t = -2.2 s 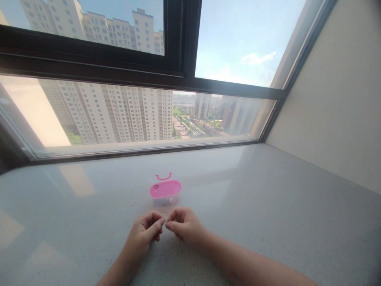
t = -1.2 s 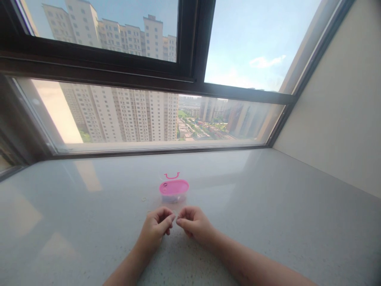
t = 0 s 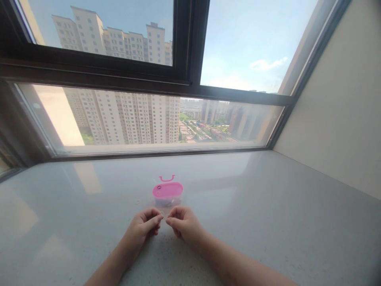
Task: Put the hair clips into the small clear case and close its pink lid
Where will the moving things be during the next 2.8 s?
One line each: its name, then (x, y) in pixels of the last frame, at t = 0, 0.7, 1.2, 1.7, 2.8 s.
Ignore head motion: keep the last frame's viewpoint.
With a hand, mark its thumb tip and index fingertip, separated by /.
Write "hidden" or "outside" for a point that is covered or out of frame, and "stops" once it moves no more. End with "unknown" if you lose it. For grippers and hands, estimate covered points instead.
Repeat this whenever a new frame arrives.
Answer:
right hand: (166, 219)/(170, 221) (166, 220)/(170, 221) (167, 218)/(171, 219) (167, 219)/(171, 220) (171, 213)/(173, 216)

